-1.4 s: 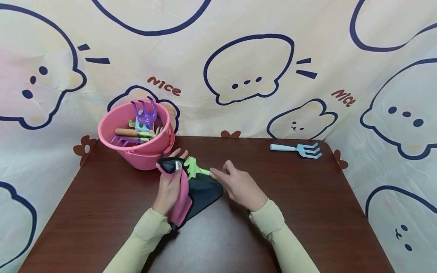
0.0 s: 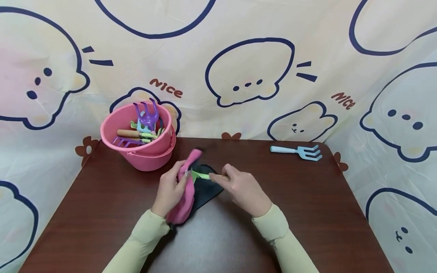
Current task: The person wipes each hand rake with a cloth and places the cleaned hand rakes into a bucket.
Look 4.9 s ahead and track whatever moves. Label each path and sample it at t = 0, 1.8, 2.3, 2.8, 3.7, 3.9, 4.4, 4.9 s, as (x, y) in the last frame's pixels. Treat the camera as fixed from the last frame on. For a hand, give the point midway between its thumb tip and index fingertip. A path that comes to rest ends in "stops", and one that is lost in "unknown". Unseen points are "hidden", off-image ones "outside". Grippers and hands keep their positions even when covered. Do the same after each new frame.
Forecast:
green hand rake with wooden handle: (206, 177) (200, 181) (207, 166) (205, 168) (208, 164) (200, 172) (202, 175) (212, 159)
right hand: (212, 179) (207, 183) (210, 174) (203, 177) (208, 173) (202, 181) (201, 182) (210, 171)

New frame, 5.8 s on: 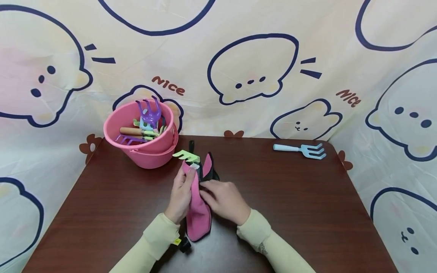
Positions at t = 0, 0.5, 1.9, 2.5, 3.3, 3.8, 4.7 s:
green hand rake with wooden handle: (195, 164) (217, 176) (243, 158) (215, 131) (145, 129) (144, 133) (144, 133)
pink and dark gray cloth: (198, 199) (203, 210) (198, 219) (196, 219) (195, 216) stops
left hand: (193, 166) (215, 180) (202, 182) (188, 197) stops
right hand: (197, 187) (213, 174) (255, 147) (230, 124) (160, 120) (167, 119) (275, 147)

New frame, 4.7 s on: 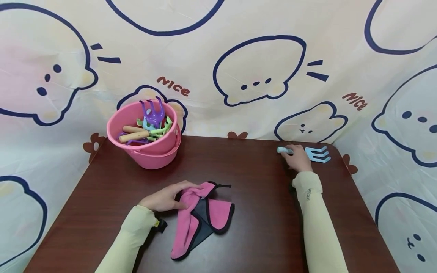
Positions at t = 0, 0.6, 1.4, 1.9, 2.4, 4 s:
light blue hand rake: (305, 152) (297, 149) (261, 141) (219, 166) stops
pink and dark gray cloth: (201, 216) (200, 214) (207, 204) (211, 197) (211, 196) (211, 193)
left hand: (191, 197) (191, 186) unknown
right hand: (279, 149) (287, 153) (257, 153) (219, 176) (219, 177) (216, 180)

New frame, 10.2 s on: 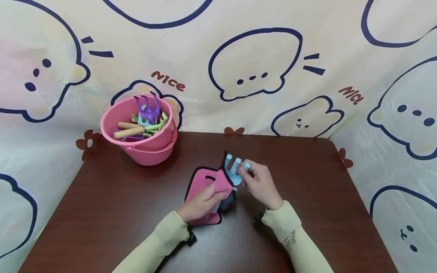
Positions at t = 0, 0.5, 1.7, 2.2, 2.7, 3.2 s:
light blue hand rake: (231, 184) (273, 156) (213, 124) (159, 112) (143, 124) (144, 122)
pink and dark gray cloth: (211, 192) (208, 200) (203, 198) (200, 200) (199, 200) hidden
left hand: (225, 192) (214, 198) (199, 199) stops
right hand: (232, 171) (283, 149) (230, 121) (181, 102) (158, 116) unknown

